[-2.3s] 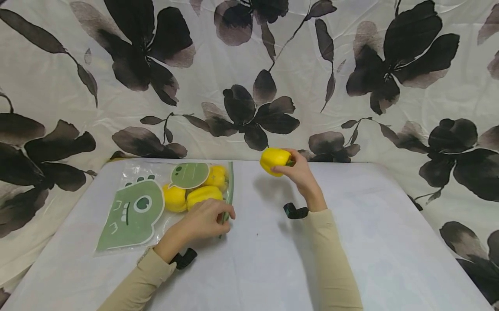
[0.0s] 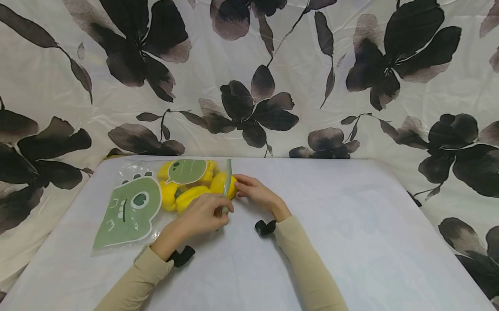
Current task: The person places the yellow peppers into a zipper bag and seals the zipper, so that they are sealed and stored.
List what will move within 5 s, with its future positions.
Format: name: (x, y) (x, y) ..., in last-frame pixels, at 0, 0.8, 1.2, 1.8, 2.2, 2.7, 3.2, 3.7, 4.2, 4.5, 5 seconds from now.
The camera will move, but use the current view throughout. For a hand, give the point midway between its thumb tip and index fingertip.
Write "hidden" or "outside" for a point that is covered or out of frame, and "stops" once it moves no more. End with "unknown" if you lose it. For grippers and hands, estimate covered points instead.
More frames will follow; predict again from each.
yellow bell pepper: (223, 185) (220, 181) (214, 180) (206, 186) stops
left hand: (222, 214) (222, 214) (222, 214) (222, 214) (225, 208) (210, 224) (209, 218) (206, 226) (207, 228) stops
right hand: (225, 180) (230, 181) (228, 185) (224, 190) (229, 186) (220, 226) (213, 225) (210, 226) (213, 205) (214, 190) (217, 163)

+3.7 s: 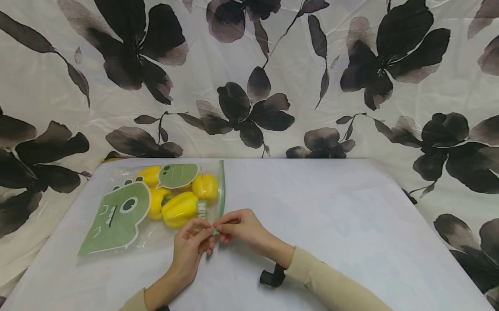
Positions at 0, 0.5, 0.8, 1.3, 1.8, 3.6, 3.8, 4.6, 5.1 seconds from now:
yellow bell pepper: (205, 187) (205, 187) (205, 187) (205, 187) (205, 187) (205, 187) (205, 187) (246, 186) (267, 182)
clear zipper bag with green frog print: (154, 207) (155, 206) (154, 206) (156, 203) (157, 203) (160, 203) (161, 205) (212, 202) (235, 196)
right hand: (209, 227) (212, 206) (212, 191) (215, 164) (218, 174) (216, 198) (216, 199) (259, 193) (279, 189)

